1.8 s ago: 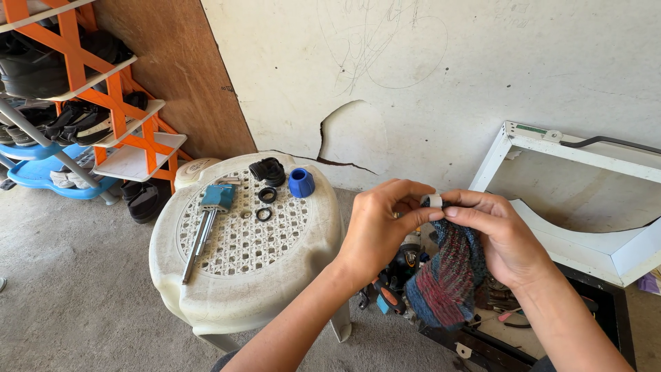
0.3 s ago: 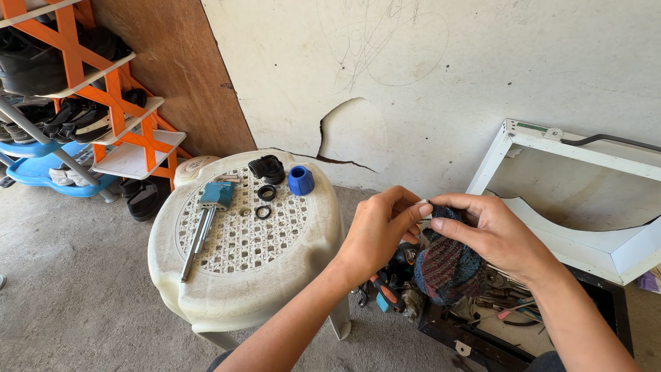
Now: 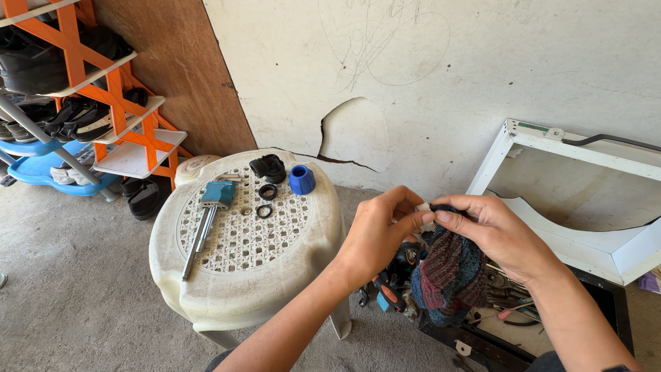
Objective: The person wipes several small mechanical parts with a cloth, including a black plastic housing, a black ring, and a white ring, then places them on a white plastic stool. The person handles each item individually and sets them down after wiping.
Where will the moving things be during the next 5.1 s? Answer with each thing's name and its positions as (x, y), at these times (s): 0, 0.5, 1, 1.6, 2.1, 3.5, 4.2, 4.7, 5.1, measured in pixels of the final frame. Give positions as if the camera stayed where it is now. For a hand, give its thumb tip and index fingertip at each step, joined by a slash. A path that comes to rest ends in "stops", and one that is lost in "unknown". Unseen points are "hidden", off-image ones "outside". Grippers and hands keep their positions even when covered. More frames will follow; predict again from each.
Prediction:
white plastic ring: (424, 210) (426, 211) (433, 196) (416, 202) (431, 195) (405, 190) (417, 197) stops
blue and red knitted cloth: (449, 269) (446, 270) (440, 268) (433, 257) (433, 267) (436, 243) (436, 254) stops
left hand: (433, 216)/(422, 210) (433, 228)/(424, 204) (430, 203)/(417, 184) (420, 209)/(411, 193) (430, 207)/(417, 186) (417, 201)/(408, 178) (421, 214)/(423, 180) (425, 218)/(426, 183) (427, 214)/(422, 178)
right hand: (437, 215)/(421, 213) (439, 218)/(424, 214) (445, 208)/(433, 201) (424, 221)/(414, 207) (447, 209)/(433, 200) (455, 188)/(449, 182) (435, 204)/(436, 189) (439, 200)/(427, 200) (449, 199)/(437, 185)

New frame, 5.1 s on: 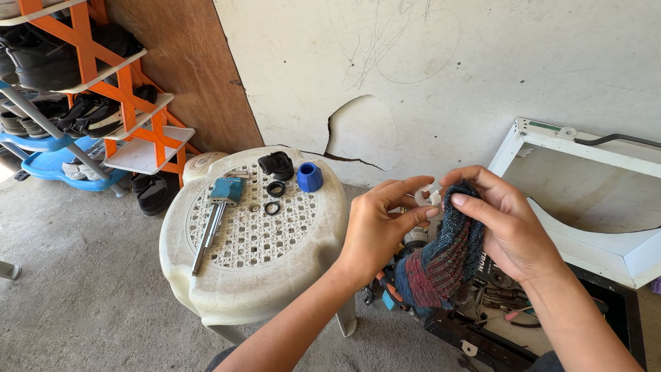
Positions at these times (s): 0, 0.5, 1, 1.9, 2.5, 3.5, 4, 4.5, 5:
white plastic ring: (429, 195) (434, 194) (441, 193) (435, 190) (437, 187) (387, 211) (284, 213) (283, 217) (282, 221)
blue and red knitted cloth: (442, 256) (438, 258) (460, 240) (457, 240) (436, 252) (424, 261) (421, 244) (423, 239) (468, 258)
left hand: (435, 213)/(431, 178) (434, 213)/(437, 182) (438, 208)/(437, 193) (430, 200)/(436, 191) (423, 191)/(434, 184) (404, 214)/(392, 209) (276, 221)/(288, 203) (333, 209)/(328, 188) (352, 188)/(346, 186)
right hand: (457, 198)/(446, 185) (453, 205)/(446, 194) (474, 195)/(473, 186) (488, 175)/(492, 171) (455, 196)/(449, 185) (429, 216)/(434, 198) (427, 210)/(432, 208) (447, 192)/(447, 180) (485, 216)/(478, 210)

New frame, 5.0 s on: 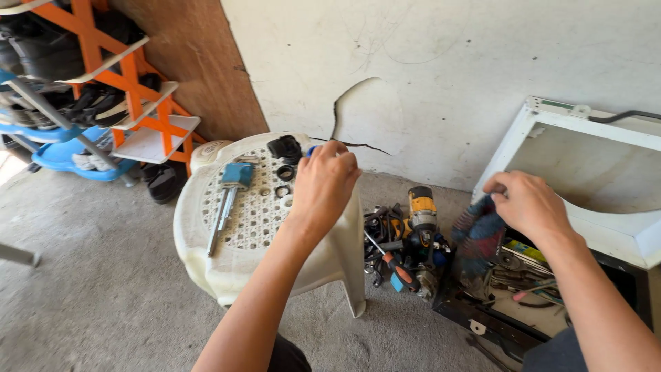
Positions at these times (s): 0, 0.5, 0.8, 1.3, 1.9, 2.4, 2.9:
white plastic ring: (288, 202) (288, 202) (288, 202) (288, 202) (286, 185) hidden hidden
blue and red knitted cloth: (477, 240) (469, 272) hidden hidden hidden hidden hidden
black plastic housing: (284, 149) (284, 149) (284, 149) (282, 158) (308, 168) (306, 144) (285, 135)
left hand: (358, 170)/(352, 168) (262, 163)/(274, 146) (258, 164)/(268, 150) (263, 171)/(267, 152) (309, 198)/(304, 178) (285, 185)/(280, 164) (280, 182)/(270, 162)
right hand: (496, 198)/(488, 191) (422, 180)/(411, 172) (360, 183)/(355, 163) (306, 173)/(281, 147) (321, 184)/(311, 162) (322, 157)/(317, 135) (300, 144)/(294, 127)

